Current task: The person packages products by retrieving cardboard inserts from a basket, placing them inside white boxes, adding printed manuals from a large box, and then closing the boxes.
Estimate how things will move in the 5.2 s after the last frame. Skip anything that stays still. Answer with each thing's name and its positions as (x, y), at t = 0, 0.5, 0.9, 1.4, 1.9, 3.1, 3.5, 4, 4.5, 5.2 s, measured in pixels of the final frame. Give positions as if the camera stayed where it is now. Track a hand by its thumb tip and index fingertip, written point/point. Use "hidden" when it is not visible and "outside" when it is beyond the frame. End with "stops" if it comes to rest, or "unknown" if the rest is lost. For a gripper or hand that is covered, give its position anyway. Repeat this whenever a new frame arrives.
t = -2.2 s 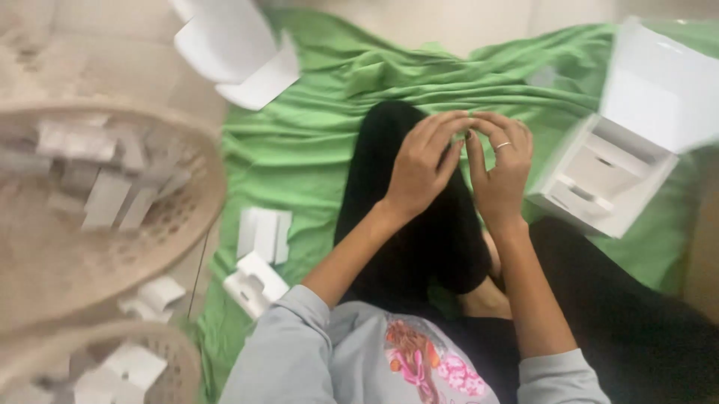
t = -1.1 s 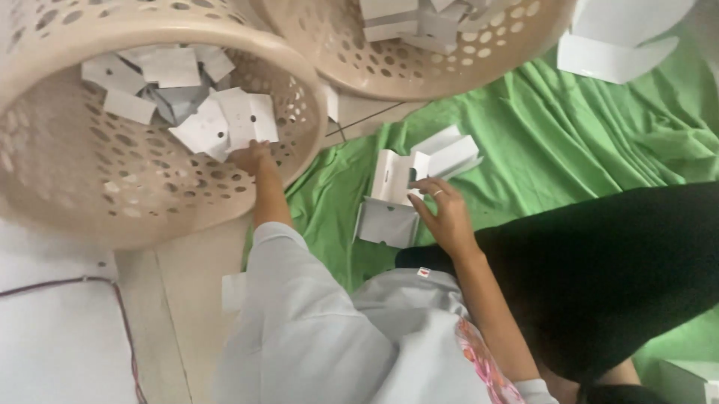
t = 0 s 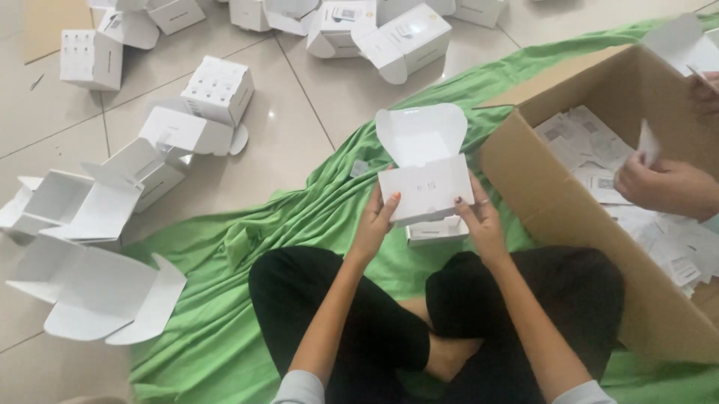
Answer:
white folded cardboard insert: (427, 190) (439, 175) (440, 178) (440, 185) (450, 187) (453, 198) (463, 187) (465, 188) (452, 196) (449, 192)
left hand: (397, 201)/(386, 172) (412, 199)/(395, 170) (408, 205)/(397, 175) (413, 205)/(403, 177) (430, 225)/(407, 183) (418, 214)/(394, 191) (436, 231)/(411, 188) (437, 232)/(418, 193) (423, 216)/(415, 191) (436, 236)/(413, 189)
right hand: (455, 206)/(461, 175) (462, 203)/(468, 188) (472, 210)/(480, 195) (477, 214)/(487, 188) (482, 210)/(494, 179) (477, 213)/(484, 184) (486, 204)/(493, 184) (488, 205)/(496, 184) (481, 206)/(485, 196) (473, 210)/(479, 190)

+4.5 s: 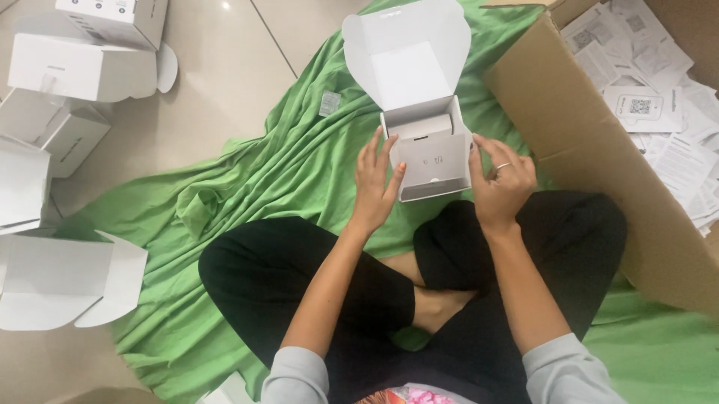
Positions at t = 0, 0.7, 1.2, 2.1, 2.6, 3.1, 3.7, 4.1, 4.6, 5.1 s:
white folded cardboard insert: (431, 160) (429, 156) (439, 146) (472, 130) (427, 146) (420, 143) (420, 143) (419, 153) stops
left hand: (403, 166)/(392, 135) (420, 188)/(388, 135) (415, 180)/(368, 130) (418, 182)/(408, 177) (402, 169)/(378, 132) (396, 174)/(377, 128) (409, 174)/(377, 134) (417, 182)/(377, 133) (418, 187)/(382, 121) (416, 170)/(389, 131)
right hand: (473, 148)/(478, 135) (463, 153)/(470, 128) (477, 146)/(477, 140) (514, 136)/(504, 132) (474, 138)/(472, 125) (452, 133)/(461, 104) (459, 134)/(457, 113) (451, 138)/(455, 120) (450, 139)/(450, 123) (441, 141)/(447, 124)

